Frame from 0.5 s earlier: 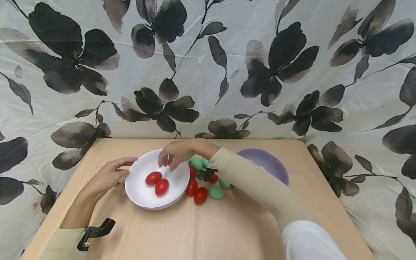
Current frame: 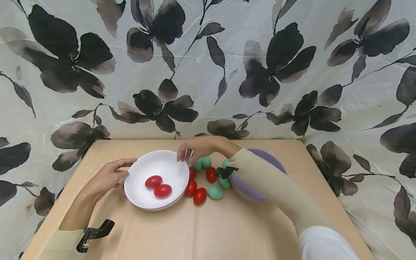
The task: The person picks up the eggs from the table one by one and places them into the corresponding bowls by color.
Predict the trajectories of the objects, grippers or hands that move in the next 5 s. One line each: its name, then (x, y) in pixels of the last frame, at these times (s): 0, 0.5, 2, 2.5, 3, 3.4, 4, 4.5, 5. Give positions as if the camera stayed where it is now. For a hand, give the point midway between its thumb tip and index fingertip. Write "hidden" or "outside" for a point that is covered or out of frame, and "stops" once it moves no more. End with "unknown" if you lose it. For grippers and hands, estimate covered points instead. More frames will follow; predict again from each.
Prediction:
red egg: (211, 175) (211, 175) (209, 177) (207, 177) (206, 176) (206, 176) (206, 174) (205, 172) (204, 164)
right hand: (182, 165) (195, 166) (205, 178) (205, 178) (204, 179) (204, 178) (204, 176) (203, 173) (202, 165)

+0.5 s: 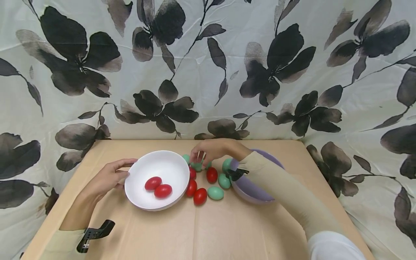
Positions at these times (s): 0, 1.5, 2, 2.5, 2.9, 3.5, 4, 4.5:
red egg: (212, 176) (210, 179) (207, 178) (207, 177) (206, 177) (206, 175) (205, 173) (205, 165)
right hand: (196, 167) (206, 179) (206, 179) (205, 180) (204, 179) (205, 177) (204, 174) (203, 166)

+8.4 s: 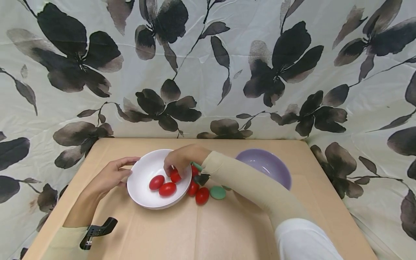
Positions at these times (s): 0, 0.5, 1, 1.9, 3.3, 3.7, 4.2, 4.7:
right hand: (174, 179) (172, 174) (183, 166) (194, 166) (192, 170) (193, 175) (191, 177) (195, 173)

